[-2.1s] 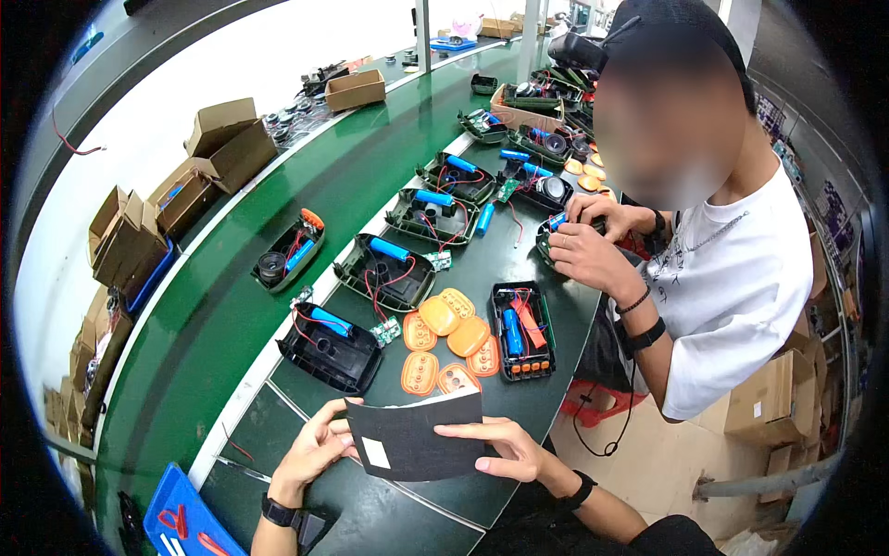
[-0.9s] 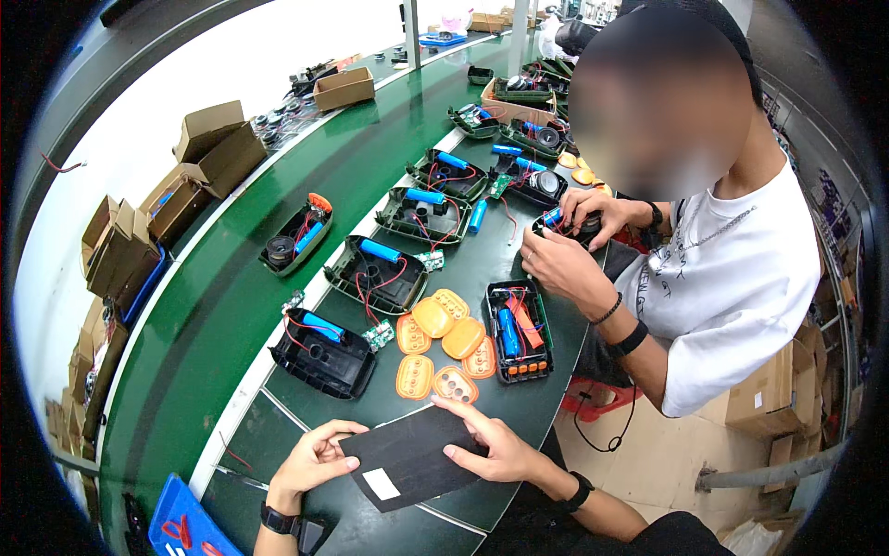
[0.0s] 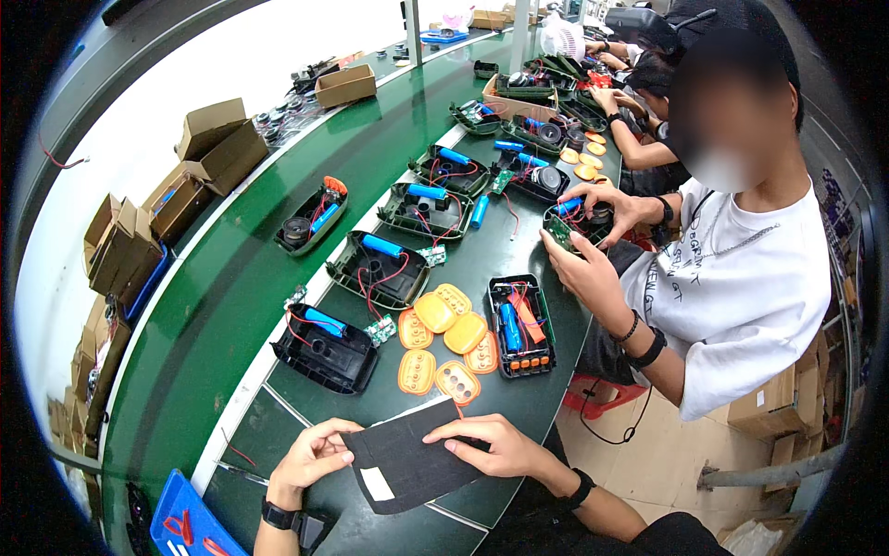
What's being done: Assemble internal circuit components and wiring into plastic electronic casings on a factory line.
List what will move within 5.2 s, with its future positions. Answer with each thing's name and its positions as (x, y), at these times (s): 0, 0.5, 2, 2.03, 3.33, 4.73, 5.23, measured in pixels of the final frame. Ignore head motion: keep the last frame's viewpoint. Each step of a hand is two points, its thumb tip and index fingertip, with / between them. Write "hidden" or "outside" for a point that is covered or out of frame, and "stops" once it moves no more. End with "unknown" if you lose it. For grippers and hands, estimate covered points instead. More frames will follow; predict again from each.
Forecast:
black sheet with white label: (413, 456) (351, 491) (331, 471) stops
orange plastic cover: hidden (438, 420) (438, 420) (438, 420) (440, 450) (484, 453) (497, 457)
left hand: (352, 459)/(359, 430) (330, 425)/(340, 427) (337, 484)/(323, 437) stops
right hand: (449, 447)/(428, 436) (447, 454)/(427, 437) (443, 449)/(448, 460) (444, 451)/(449, 461) (431, 467)/(424, 452) (483, 473)/(468, 448) (480, 464)/(467, 443)

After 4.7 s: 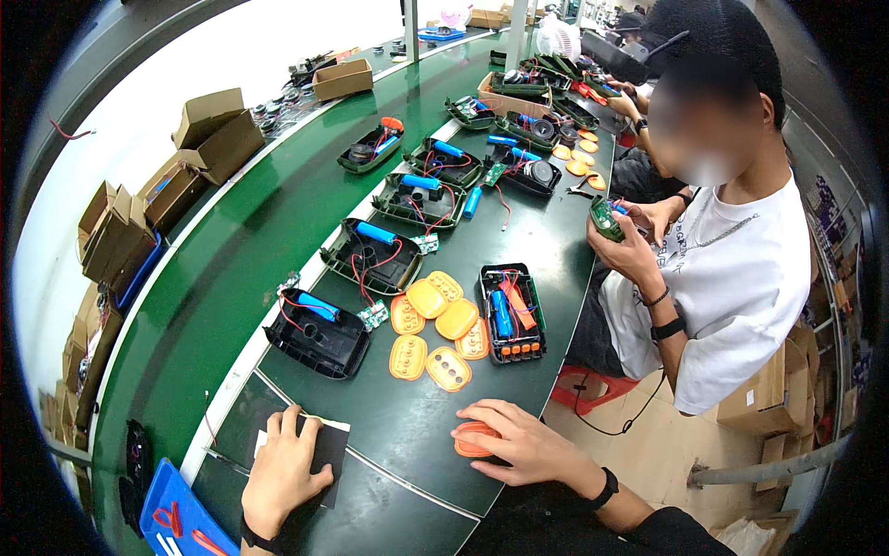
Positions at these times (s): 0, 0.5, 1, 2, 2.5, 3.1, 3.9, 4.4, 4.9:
orange plastic cover: (475, 439) (487, 443) (485, 421) (485, 423) (492, 403) (477, 401) (478, 417) (478, 401) (475, 404)
left hand: (328, 472)/(315, 426) (329, 473)/(315, 426) (325, 451)/(312, 407) (332, 436)/(315, 395) stops
right hand: (474, 460)/(459, 434) (470, 451)/(457, 429) (481, 413)/(460, 401) (471, 423)/(454, 412) (492, 379)/(469, 373) (484, 400)/(450, 376) (469, 410)/(453, 400) (482, 390)/(457, 364) (481, 399)/(453, 388)

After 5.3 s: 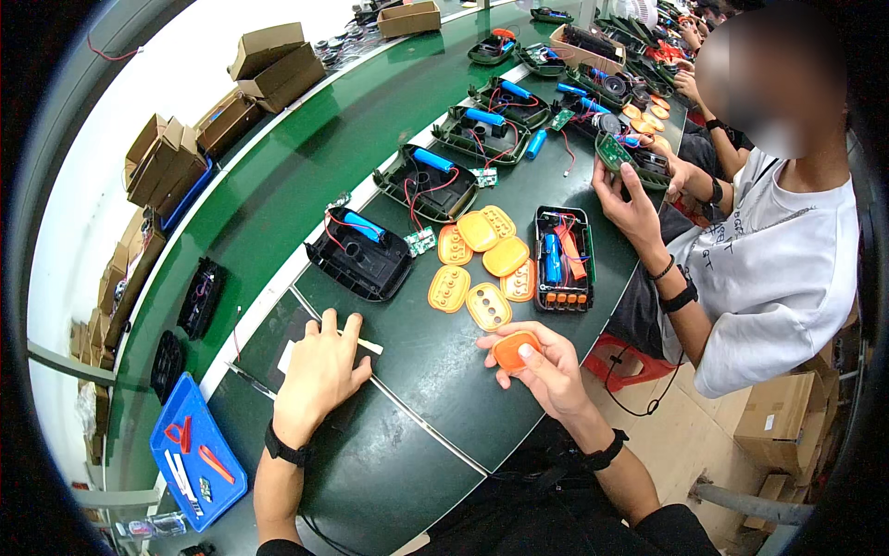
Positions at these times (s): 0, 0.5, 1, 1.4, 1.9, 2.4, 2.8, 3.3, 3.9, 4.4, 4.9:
orange plastic cover: (518, 350) (523, 350) (519, 353) (517, 353) (510, 356) (499, 371) (480, 378) (450, 382) (448, 378) stops
left hand: (364, 361)/(352, 320) (364, 360)/(352, 321) (364, 362)/(352, 318) (363, 362)/(352, 319) (362, 364)/(351, 319) (363, 364)/(351, 319) (386, 379)/(386, 334) (434, 400)/(432, 384) (427, 395)/(436, 374) (424, 383)/(427, 368) (424, 380)/(429, 366)
right hand: (523, 344)/(498, 326) (525, 344)/(505, 332) (512, 350)/(505, 343) (510, 347)/(503, 343) (502, 354)/(493, 349) (489, 374)/(482, 358) (475, 391)/(467, 334) (466, 392)/(456, 362) (468, 384)/(461, 377) stops

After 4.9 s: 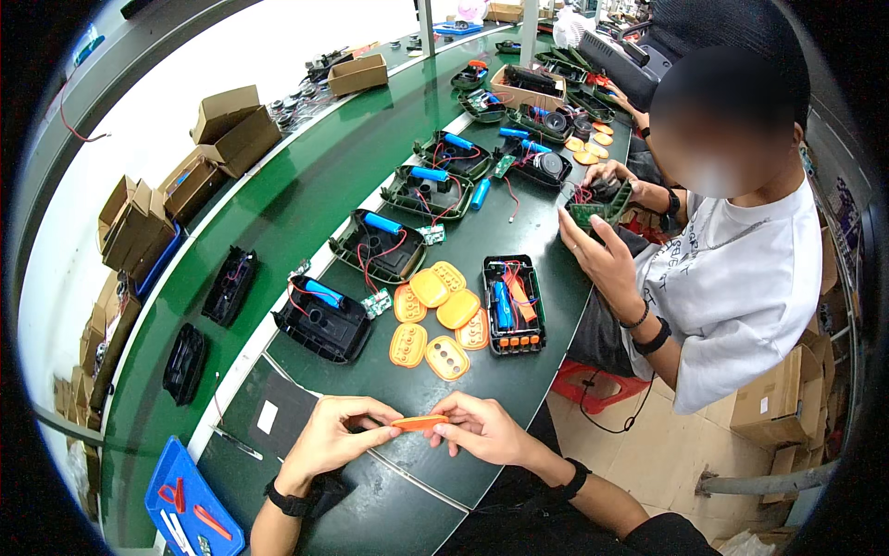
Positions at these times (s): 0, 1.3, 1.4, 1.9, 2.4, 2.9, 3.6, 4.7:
left hand: (395, 431)/(398, 418) (401, 433)/(403, 420) (401, 434)/(402, 420) (405, 438)/(405, 423) (403, 435)/(402, 418) (403, 429)/(402, 405) (410, 429)/(415, 408) (416, 441)/(418, 430)
right hand: (437, 428)/(429, 420) (438, 431)/(418, 414) (437, 432)/(418, 415) (437, 433)/(418, 415) (434, 434)/(416, 416) (435, 433)/(414, 399) (446, 429)/(430, 406) (445, 437)/(437, 424)

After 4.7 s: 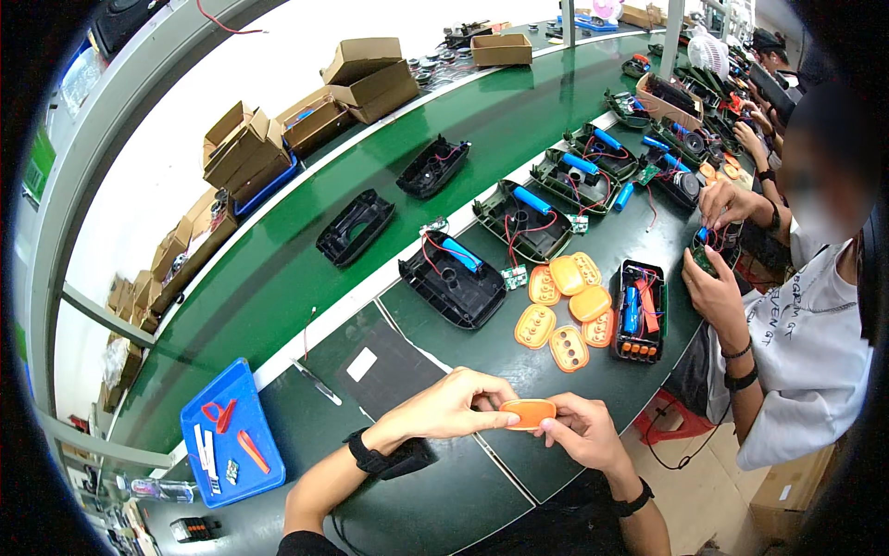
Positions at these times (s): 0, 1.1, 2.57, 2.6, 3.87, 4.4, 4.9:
left hand: (516, 423)/(518, 413) (516, 403)/(527, 404) (527, 423)/(527, 415) (527, 422)/(529, 414) (522, 425)/(522, 410) (518, 426)/(516, 414) (508, 419)/(506, 406)
right hand: (540, 425)/(535, 411) (548, 414)/(537, 411) (548, 422)/(552, 418) (547, 422)/(551, 418) (532, 428)/(531, 424) stops

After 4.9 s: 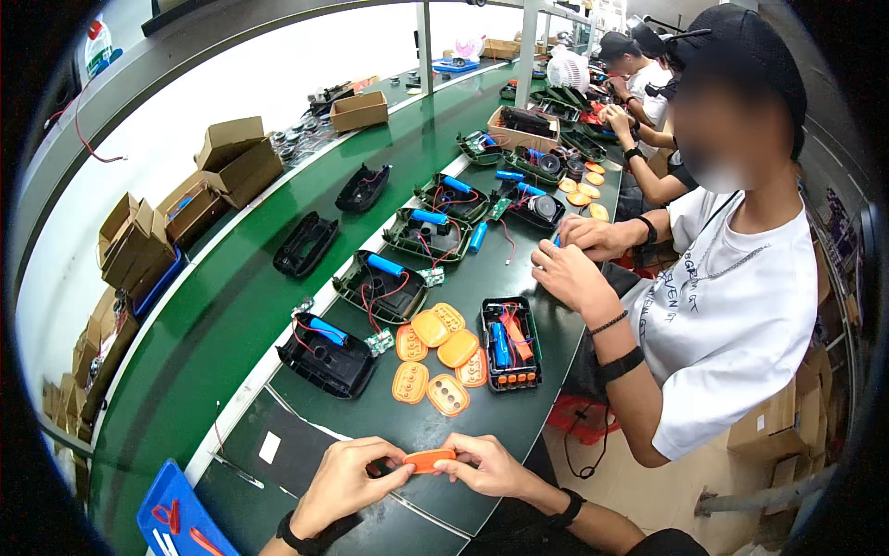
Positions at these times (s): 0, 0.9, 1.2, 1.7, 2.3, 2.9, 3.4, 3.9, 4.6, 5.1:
black sheet with white label: (293, 450) (293, 450) (293, 450) (293, 450) (293, 450) (293, 450) (293, 450) (306, 451) (364, 483) (477, 517)
orange plastic cover: (429, 460) (428, 459) (428, 462) (428, 463) (427, 466) (427, 476) (468, 468) (447, 450) (445, 435) (445, 435)
left hand: (410, 470)/(404, 460) (410, 468)/(402, 458) (411, 471)/(403, 461) (411, 475)/(404, 465) (410, 477)/(402, 465) (418, 487)/(409, 471) (412, 513)/(408, 490) (295, 459)/(263, 416) (338, 472)/(331, 435) (426, 517)/(434, 490)
right hand: (438, 465)/(438, 462) (435, 463)/(437, 458) (435, 465)/(437, 460) (437, 467)/(438, 462) (435, 473)/(438, 465) (435, 482)/(439, 473) (451, 475)/(449, 469) (447, 456)/(427, 443) (460, 459)/(442, 419) (457, 499)/(437, 493)

